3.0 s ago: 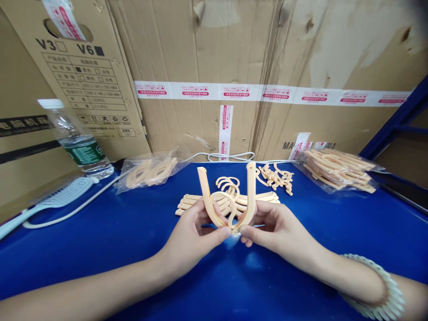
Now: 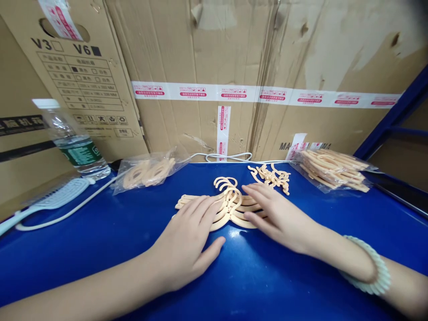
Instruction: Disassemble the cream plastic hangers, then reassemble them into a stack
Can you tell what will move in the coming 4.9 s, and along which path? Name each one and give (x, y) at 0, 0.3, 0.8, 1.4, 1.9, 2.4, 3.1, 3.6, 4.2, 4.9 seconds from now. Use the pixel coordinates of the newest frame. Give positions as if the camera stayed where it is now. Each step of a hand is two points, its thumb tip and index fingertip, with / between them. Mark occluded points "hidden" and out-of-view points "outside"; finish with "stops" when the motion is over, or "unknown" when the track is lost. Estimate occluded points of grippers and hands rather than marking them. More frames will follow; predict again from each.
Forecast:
cream plastic hanger: (230, 216) (231, 216) (232, 212) (230, 205) (227, 199) stops
cream plastic hanger: (230, 210) (231, 210) (231, 206) (229, 200) (226, 194) stops
cream plastic hanger: (229, 204) (230, 204) (230, 201) (228, 195) (226, 190) stops
cream plastic hanger: (229, 200) (229, 200) (230, 197) (228, 191) (225, 186) stops
cream plastic hanger: (228, 195) (229, 195) (229, 192) (227, 188) (224, 183) stops
left hand: (222, 237)/(225, 206) (219, 235)/(223, 201) (212, 222)/(222, 203) (211, 214)/(219, 199) (210, 208)/(218, 196) (213, 217)/(222, 211) (203, 212)/(216, 212) stops
right hand: (247, 212)/(241, 189) (241, 227)/(239, 191) (241, 222)/(241, 194) (248, 210)/(236, 197) (245, 203)/(235, 188) (245, 201)/(240, 183) (266, 181)/(257, 173) (265, 193)/(256, 185) (283, 169)/(278, 169) (283, 168)/(277, 168)

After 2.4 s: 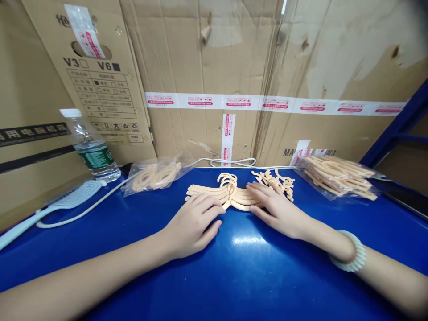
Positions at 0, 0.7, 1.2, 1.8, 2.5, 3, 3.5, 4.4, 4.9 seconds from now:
left hand: (219, 220)/(227, 214) (209, 215)/(222, 215) (208, 215)/(220, 216) (210, 215)/(220, 216) (209, 214)/(220, 217) (208, 215)/(220, 218) (208, 215)/(219, 219) (208, 213)/(217, 211) (219, 224)/(229, 205)
right hand: (250, 206)/(245, 188) (270, 187)/(261, 178) (270, 198)/(261, 190) (287, 175)/(282, 174) (287, 174)/(281, 174) (288, 172)/(282, 173) (285, 173)/(280, 174) (269, 201)/(263, 205) (274, 189)/(267, 186)

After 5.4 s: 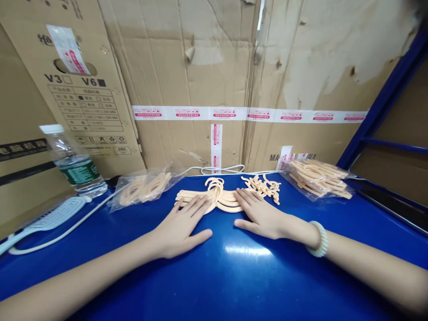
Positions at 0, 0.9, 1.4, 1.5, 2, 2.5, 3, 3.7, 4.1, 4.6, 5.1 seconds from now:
cream plastic hanger: (217, 204) (214, 196) (215, 195) (215, 195) (214, 197) (213, 194) (214, 190) (212, 195) stops
small cream hanger end piece: hidden hidden hidden hidden (266, 181) (270, 179) (266, 178) (264, 183) (259, 189) stops
left hand: (211, 229)/(212, 200) (193, 213)/(200, 201) (193, 212)/(201, 201) (193, 212)/(200, 201) (192, 212)/(199, 202) (193, 208)/(199, 208) (194, 209)/(204, 203) (192, 209)/(200, 207) stops
right hand: (232, 223)/(233, 193) (270, 189)/(266, 186) (278, 179)/(273, 179) (274, 182)/(269, 182) (266, 192)/(263, 190) (276, 176)/(273, 177) (274, 179)/(273, 177) (258, 200)/(259, 200) (256, 202)/(258, 203) (256, 203)/(259, 204) (254, 206)/(260, 206)

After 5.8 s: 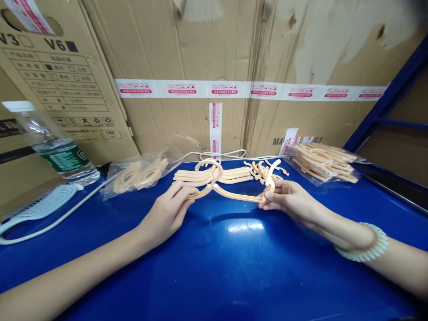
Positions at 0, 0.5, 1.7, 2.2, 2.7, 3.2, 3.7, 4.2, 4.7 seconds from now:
cream plastic hanger: (212, 185) (213, 186) (211, 180) (211, 206) (214, 204) (211, 202) stops
small cream hanger end piece: (270, 176) (275, 173) (283, 170) (278, 194) (277, 201) (271, 200) stops
left hand: (191, 197)/(201, 193) (192, 199)/(201, 197) (186, 198)/(191, 198) (185, 213)/(185, 218) (185, 209)/(191, 210) (179, 193)/(188, 196) (178, 195)/(188, 198) (175, 197)/(187, 198) (180, 191)/(184, 180)
right hand: (258, 198)/(267, 194) (260, 194)/(271, 191) (284, 165)/(277, 168) (279, 197)/(277, 196) (276, 201)/(278, 201) (273, 200)/(274, 200) (281, 168)/(282, 172) (283, 165)/(284, 170) (278, 171)/(277, 174)

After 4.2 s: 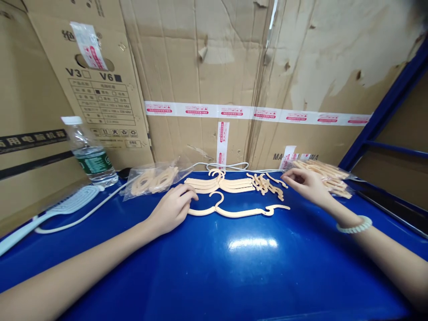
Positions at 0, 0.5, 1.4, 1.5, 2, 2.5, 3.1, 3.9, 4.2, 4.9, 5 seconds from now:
cream plastic hanger: (219, 186) (219, 186) (219, 187) (220, 187) (218, 168) (222, 177) (222, 186) (224, 192) (224, 191) (224, 180) (224, 179)
small cream hanger end piece: hidden hidden hidden hidden (266, 185) (277, 171) (261, 174) (268, 179) (266, 180) (274, 179) (275, 178)
left hand: (187, 200)/(198, 202) (192, 196)/(195, 186) (195, 193)/(197, 193) (195, 192)/(196, 194) (195, 189)/(197, 187) (198, 195)/(205, 189) (196, 196)/(204, 196) (196, 197)/(203, 196) (197, 197)/(204, 196) (197, 197)/(207, 195) (199, 197)/(207, 193)
right hand: (282, 177)/(284, 182) (278, 182)/(277, 185) (268, 184)/(260, 187) (268, 184)/(261, 187) (268, 187)/(261, 188) (283, 171)/(277, 166) (268, 184)/(267, 177) (266, 190)/(265, 191) (264, 192)/(263, 192) (265, 192)/(269, 194) (265, 191)/(269, 193)

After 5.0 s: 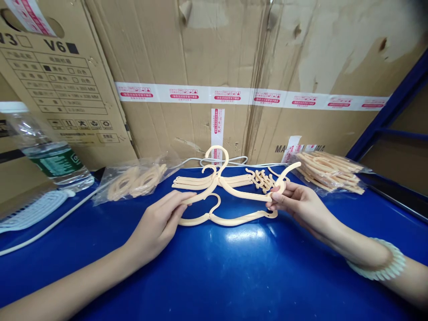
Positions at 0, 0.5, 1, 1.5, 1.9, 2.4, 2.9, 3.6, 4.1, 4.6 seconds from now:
cream plastic hanger: (218, 179) (217, 191) (211, 205) (205, 217) (210, 222) (210, 222) (217, 218) stops
small cream hanger end piece: (282, 177) (286, 170) (280, 195) (276, 213) (279, 217) (284, 224) (281, 213) stops
left hand: (187, 205)/(198, 198) (186, 211)/(187, 208) (175, 215)/(174, 223) (168, 228)/(167, 237) (175, 226)/(171, 237) (176, 229)/(183, 227) (185, 220)/(188, 225) (183, 224)/(189, 227) (183, 224)/(192, 224) (183, 227)/(193, 220)
right hand: (270, 195)/(274, 195) (277, 189)/(281, 184) (284, 185)/(281, 187) (283, 212)/(283, 208) (282, 212)/(283, 213) (274, 241)/(257, 211) (275, 219)/(264, 213) (274, 220)/(265, 212) (273, 216)/(264, 210) (276, 199)/(269, 198)

